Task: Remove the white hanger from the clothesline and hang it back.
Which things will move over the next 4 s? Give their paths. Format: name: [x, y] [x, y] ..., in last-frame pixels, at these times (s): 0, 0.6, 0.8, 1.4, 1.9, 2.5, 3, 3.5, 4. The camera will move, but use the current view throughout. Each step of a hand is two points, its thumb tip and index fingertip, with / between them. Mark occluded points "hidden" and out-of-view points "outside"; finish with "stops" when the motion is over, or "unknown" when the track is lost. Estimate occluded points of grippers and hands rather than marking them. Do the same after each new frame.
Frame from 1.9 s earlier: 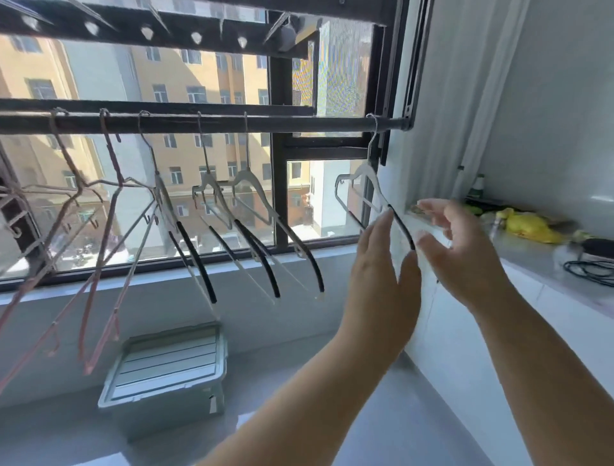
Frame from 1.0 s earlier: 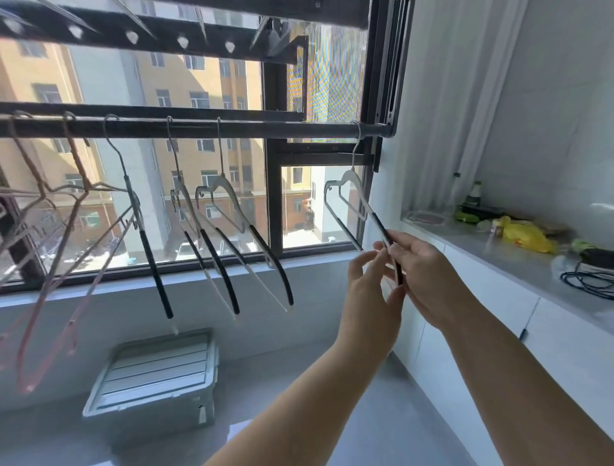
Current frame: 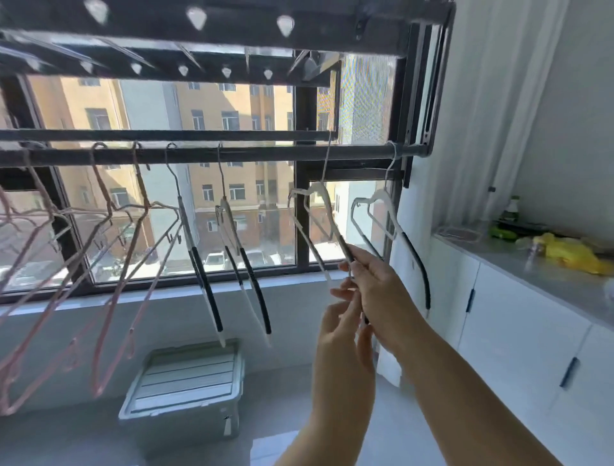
white hanger with black grips: [324, 219] [357, 221] [354, 224] [357, 226] [362, 229] stops
white hanger with black grips: [233, 238] [233, 238] [233, 238] [233, 238] [233, 238] [253, 238] [293, 233] [292, 230] [300, 234]
left hand: [371, 326]/[370, 285] [405, 319]/[409, 277] [416, 320]/[418, 280] [409, 346]/[411, 302] [265, 333]/[241, 289] [279, 357]/[293, 322] [315, 357]/[335, 312] [316, 360]/[336, 315] [224, 326]/[195, 284]
right hand: [352, 262]/[336, 249] [388, 254]/[371, 246] [396, 252]/[379, 242] [391, 258]/[381, 244] [263, 291]/[265, 265] [272, 276]/[255, 279] [316, 270]/[300, 279] [322, 266]/[306, 271] [284, 256]/[289, 231]

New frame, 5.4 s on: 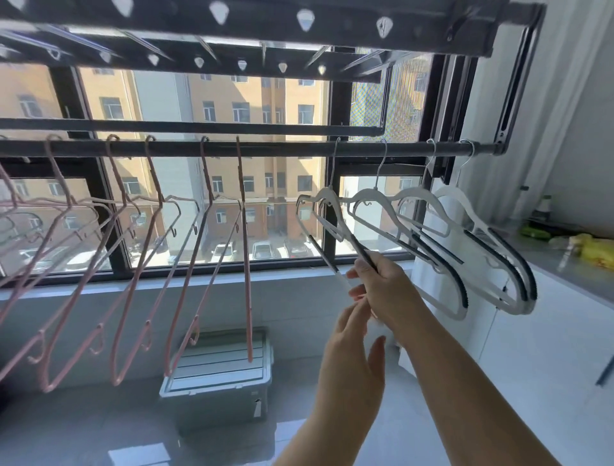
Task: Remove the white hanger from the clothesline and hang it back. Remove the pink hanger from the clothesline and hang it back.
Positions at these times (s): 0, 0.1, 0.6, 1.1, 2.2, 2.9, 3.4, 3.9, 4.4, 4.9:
white hanger with black grips: [334, 226] [339, 225] [355, 225] stops
pink wire hanger: [246, 245] [246, 245] [246, 244] [276, 244] stops
pink wire hanger: [201, 245] [201, 245] [201, 245] [201, 245] [201, 245] [215, 250] stops
pink wire hanger: [146, 245] [146, 245] [146, 245] [146, 245] [146, 245] [146, 245] [146, 245] [159, 251] [182, 249] [183, 251]
left hand: [383, 333]/[383, 293] [366, 332]/[366, 290] [254, 340]/[250, 306] [295, 343]/[294, 302] [186, 330]/[164, 288] [205, 347]/[206, 313] [161, 364]/[140, 322] [130, 387]/[146, 368] [165, 375]/[179, 364] [62, 390]/[12, 349]
right hand: [358, 254]/[347, 262] [354, 263]/[368, 243] [238, 287]/[226, 278] [281, 290]/[268, 270] [277, 267]/[283, 231] [202, 294]/[190, 269] [182, 288]/[198, 244] [143, 318]/[137, 287] [175, 308]/[162, 285] [61, 315]/[95, 255]

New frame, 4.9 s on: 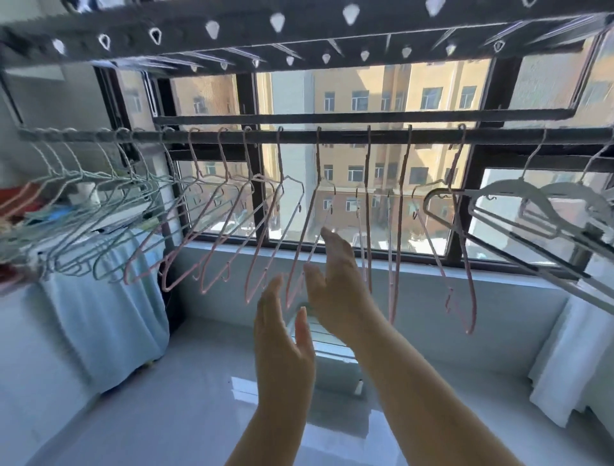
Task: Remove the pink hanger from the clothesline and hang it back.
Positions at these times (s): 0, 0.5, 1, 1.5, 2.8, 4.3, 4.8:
pink wire hanger: [312, 223] [316, 214] [328, 216] [329, 222] stops
pink wire hanger: [238, 221] [238, 221] [238, 221] [238, 221] [236, 219] [257, 214] [257, 214]
left hand: [300, 310]/[279, 274] [301, 307]/[299, 278] [298, 312]/[296, 286] [247, 289]/[247, 272] [211, 267]/[211, 247] [166, 275]/[163, 250] [177, 279]/[180, 259]
right hand: [307, 258]/[322, 219] [304, 252]/[293, 242] [299, 245]/[310, 239] [245, 246]/[253, 234] [202, 237]/[223, 222] [166, 241]/[187, 222] [186, 247]/[191, 227]

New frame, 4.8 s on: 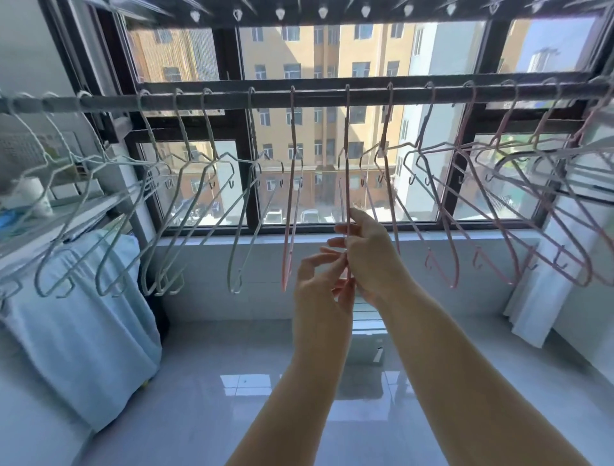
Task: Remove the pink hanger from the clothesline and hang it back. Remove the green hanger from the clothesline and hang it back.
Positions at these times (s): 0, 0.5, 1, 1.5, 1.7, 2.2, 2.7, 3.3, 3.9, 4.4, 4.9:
pink wire hanger: [291, 197] [291, 197] [297, 189] [312, 185] [313, 188] [310, 194] stops
green wire hanger: [200, 200] [200, 200] [200, 200] [200, 200] [200, 200] [200, 200] [200, 200] [200, 200] [200, 200] [198, 194] [217, 194]
left hand: [354, 278]/[357, 252] [345, 280]/[344, 250] [300, 286]/[301, 266] [323, 273]/[327, 253] [324, 276]/[326, 254] [241, 285]/[217, 258] [242, 282]/[248, 283] [245, 282]/[252, 263] [200, 280]/[187, 247] [179, 266]/[179, 236] [201, 264]/[204, 235]
right hand: [348, 237]/[336, 211] [338, 232]/[350, 200] [290, 236]/[289, 201] [319, 229]/[308, 194] [317, 228]/[315, 193] [239, 236]/[248, 203] [248, 245]/[247, 214] [250, 245]/[254, 209] [203, 217]/[217, 176] [185, 228]/[187, 214] [210, 226]/[211, 208]

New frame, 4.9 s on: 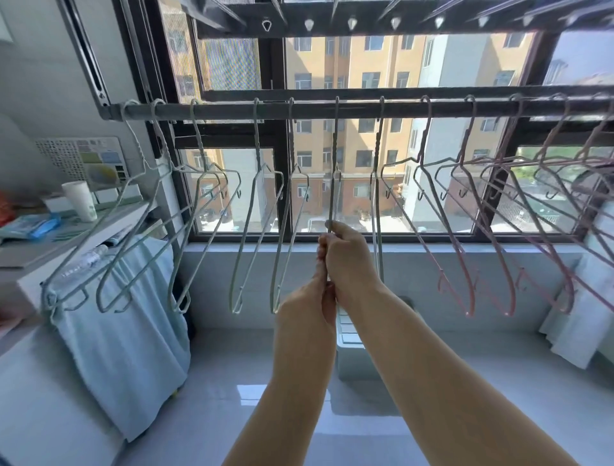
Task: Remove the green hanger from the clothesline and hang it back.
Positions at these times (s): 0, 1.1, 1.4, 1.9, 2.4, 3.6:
green wire hanger: [289, 209] [273, 213] [278, 208] [295, 207] stops
green wire hanger: [252, 209] [252, 209] [252, 209] [252, 209] [252, 209] [223, 208]
left hand: [334, 282]/[334, 251] [253, 291]/[238, 267] [243, 294]/[237, 267] [271, 291]/[273, 264] [225, 285]/[219, 256] [215, 299]/[222, 276]
right hand: [327, 241]/[321, 221] [258, 247]/[269, 234] [251, 241]/[259, 226] [280, 245]/[271, 228] [264, 224]/[294, 193] [233, 254]/[232, 222]

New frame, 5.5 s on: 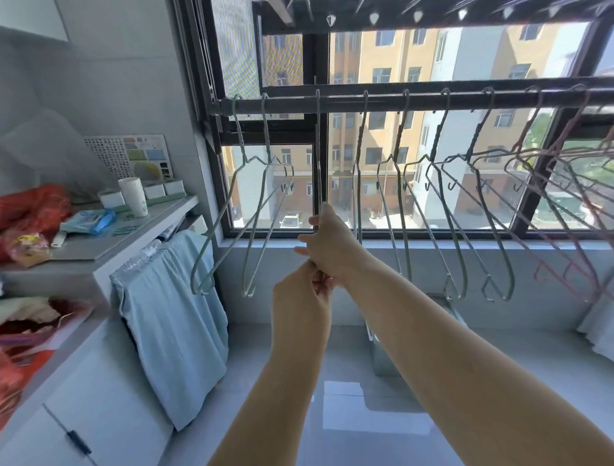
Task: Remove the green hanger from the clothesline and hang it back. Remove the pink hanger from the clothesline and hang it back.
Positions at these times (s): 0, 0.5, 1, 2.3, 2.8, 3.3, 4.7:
green wire hanger: [319, 197] [332, 196] [329, 203] stops
green wire hanger: [266, 202] [266, 202] [266, 202] [284, 202] [275, 202] stops
green wire hanger: [230, 202] [230, 202] [230, 202] [230, 202] [230, 202] [224, 204] [276, 184]
left hand: [332, 272]/[328, 283] [335, 276]/[336, 289] [341, 293]/[323, 253] [264, 269]/[272, 244] [239, 272]/[226, 253] [188, 276]/[199, 270] [263, 275]/[237, 242]
right hand: [301, 236]/[309, 214] [309, 244]/[317, 222] [317, 239]/[327, 214] [256, 243]/[271, 212] [258, 214]/[278, 176] [191, 250]/[201, 237] [296, 247]/[314, 187]

